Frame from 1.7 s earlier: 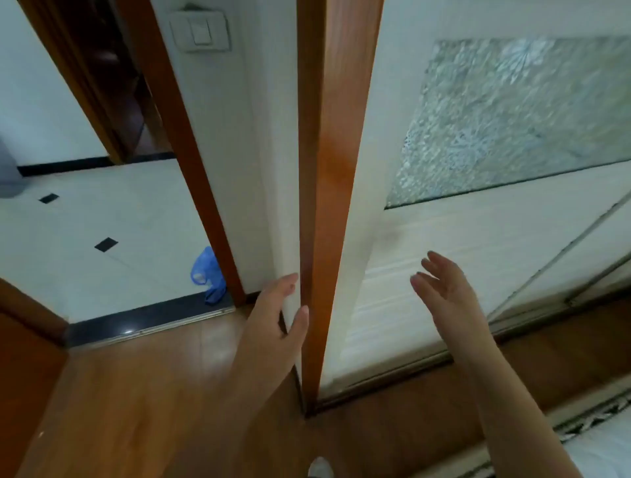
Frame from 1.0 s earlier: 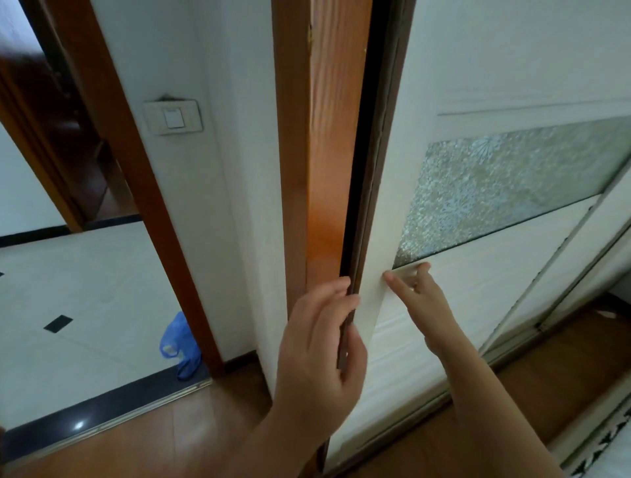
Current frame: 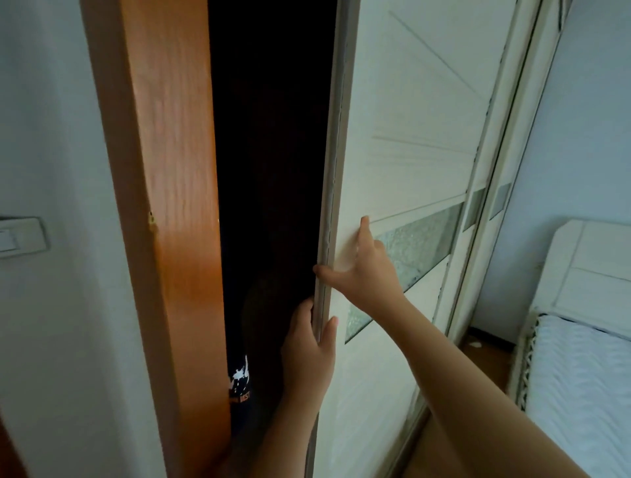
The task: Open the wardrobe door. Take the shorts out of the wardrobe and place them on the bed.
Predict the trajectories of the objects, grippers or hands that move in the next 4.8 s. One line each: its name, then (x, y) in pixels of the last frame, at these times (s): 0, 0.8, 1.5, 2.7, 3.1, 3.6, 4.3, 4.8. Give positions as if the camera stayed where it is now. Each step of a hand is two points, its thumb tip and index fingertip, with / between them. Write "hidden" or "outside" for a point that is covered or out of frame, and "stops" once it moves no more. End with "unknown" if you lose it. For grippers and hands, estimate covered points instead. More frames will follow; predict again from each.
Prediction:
white sliding wardrobe door: (406, 251) (454, 218) (474, 203) (478, 211) stops
navy shorts on a purple hanger: (240, 379) (240, 379) (240, 379) (240, 379) (240, 379) (247, 209) (276, 217) (263, 208)
left hand: (337, 314)/(315, 294) (413, 264)/(398, 254) (448, 240)/(435, 238) (330, 206)/(317, 194) (260, 165)/(238, 130) (262, 163)/(253, 124) (272, 180)/(280, 160) (240, 193)/(233, 175)
right hand: (312, 263)/(366, 207) (403, 229)/(431, 194) (436, 213)/(458, 188) (350, 212)/(348, 207) (286, 157)/(293, 151) (263, 115)/(257, 111) (288, 106)/(292, 115) (312, 75)/(311, 86)

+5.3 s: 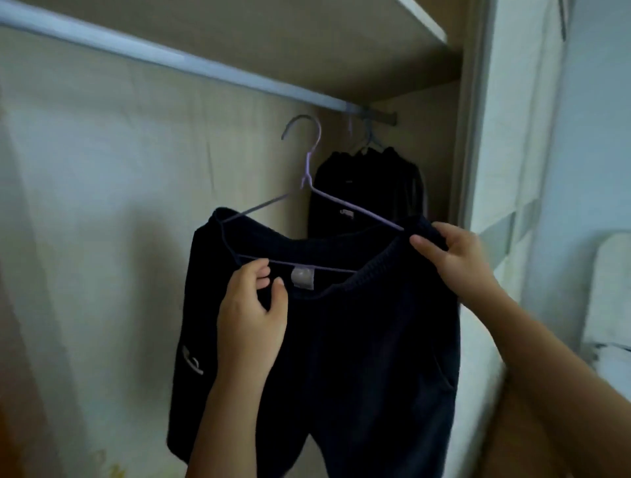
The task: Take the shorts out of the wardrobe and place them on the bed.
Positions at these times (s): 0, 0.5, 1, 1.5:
navy shorts on a purple hanger: (325, 360) outside outside outside
left hand: (277, 279)/(271, 257) (385, 360)/(368, 334) (450, 420)/(440, 418) outside
right hand: (408, 236)/(412, 247) outside outside unknown

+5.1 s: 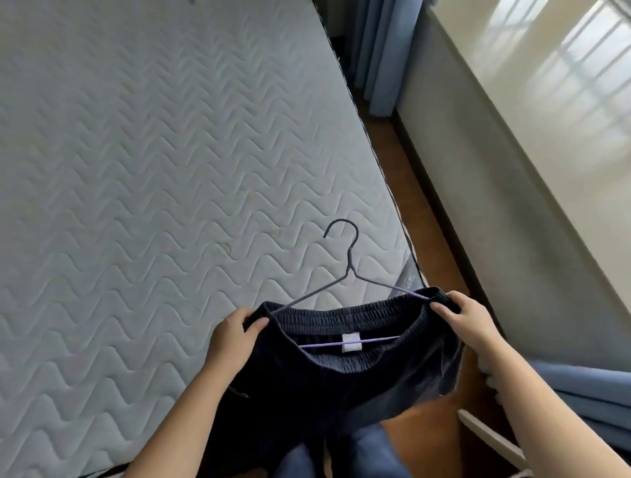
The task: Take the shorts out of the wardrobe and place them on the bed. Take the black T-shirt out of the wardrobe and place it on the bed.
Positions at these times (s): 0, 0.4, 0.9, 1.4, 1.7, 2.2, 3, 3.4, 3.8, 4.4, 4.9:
navy shorts on a purple hanger: (330, 389) (340, 339) (325, 285) (325, 274) (324, 280) (319, 294) (319, 294) (319, 294) (319, 294) hidden hidden
left hand: (263, 315)/(257, 316) (262, 259)/(256, 264) (259, 217)/(254, 220) (265, 210)/(262, 212) (256, 222)/(246, 218) (268, 352)/(274, 351) outside outside outside outside outside
right hand: (431, 304)/(437, 310) (393, 245)/(404, 253) (360, 206)/(367, 210) (362, 200)/(368, 204) (374, 215)/(382, 208) (404, 331)/(409, 327) (392, 464)/(388, 471) outside outside outside outside

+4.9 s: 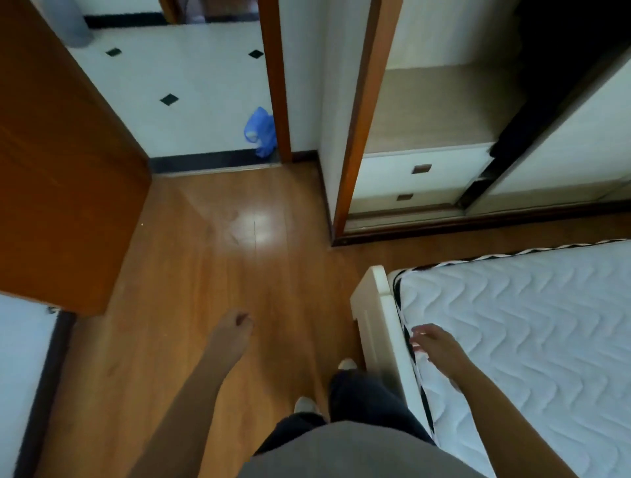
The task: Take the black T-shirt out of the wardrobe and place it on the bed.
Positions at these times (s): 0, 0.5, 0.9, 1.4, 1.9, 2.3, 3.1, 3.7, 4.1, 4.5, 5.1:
black Li-Ning T-shirt on a purple hanger: (552, 44) (552, 44) (552, 44) (552, 44) (552, 44) outside outside (609, 54) (555, 182) (504, 270) (375, 326)
left hand: (250, 315)/(254, 316) (390, 90)/(394, 87) outside outside outside outside outside outside outside (628, 93)/(610, 96) (487, 184)/(477, 179)
right hand: (417, 337)/(409, 334) (487, 181)/(484, 182) (565, 76)/(562, 70) outside outside outside outside outside outside outside (412, 312)/(399, 304)

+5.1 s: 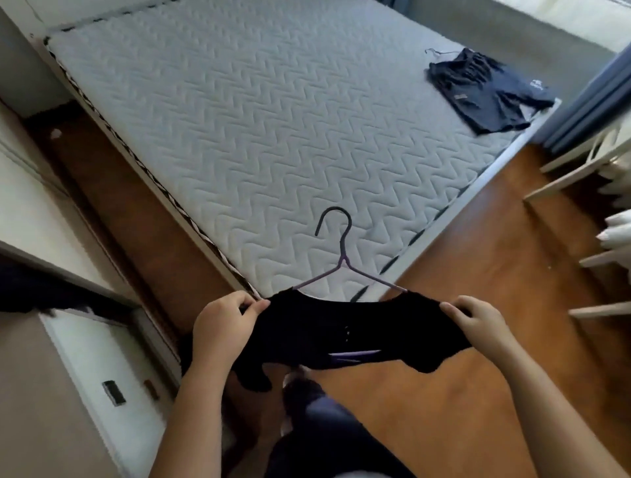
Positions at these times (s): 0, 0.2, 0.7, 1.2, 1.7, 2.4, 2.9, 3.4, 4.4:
black Li-Ning T-shirt on a purple hanger: (335, 333) (377, 364) (534, 383) (610, 313) (581, 188) (537, 115) (481, 114) (436, 107) (401, 127)
left hand: (266, 294)/(258, 308) (329, 319)/(318, 327) (590, 318)/(583, 328) outside (596, 104)/(591, 112) (565, 60)/(557, 69) (459, 49)/(458, 55) (392, 52)/(390, 59) (360, 93)/(356, 96)
right hand: (440, 304)/(445, 318) (509, 354)/(510, 369) outside outside outside (606, 29)/(610, 33) (515, 25)/(514, 29) (447, 26)/(446, 31) (409, 72)/(409, 73)

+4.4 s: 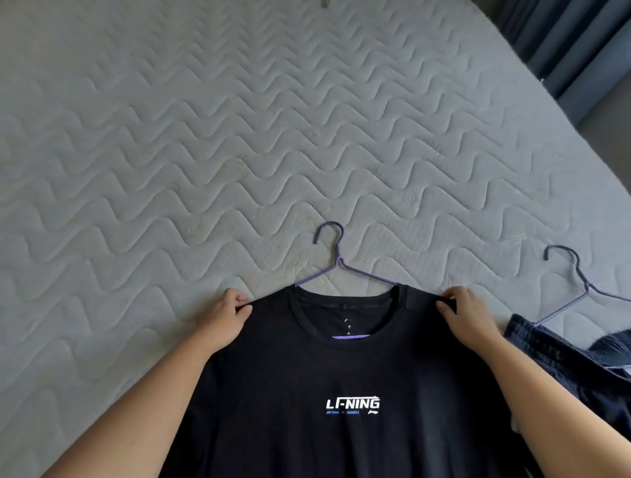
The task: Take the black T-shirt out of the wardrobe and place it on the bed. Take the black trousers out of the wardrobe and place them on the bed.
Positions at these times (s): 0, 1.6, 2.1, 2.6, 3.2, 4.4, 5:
black Li-Ning T-shirt on a purple hanger: (350, 404) outside outside outside hidden hidden hidden

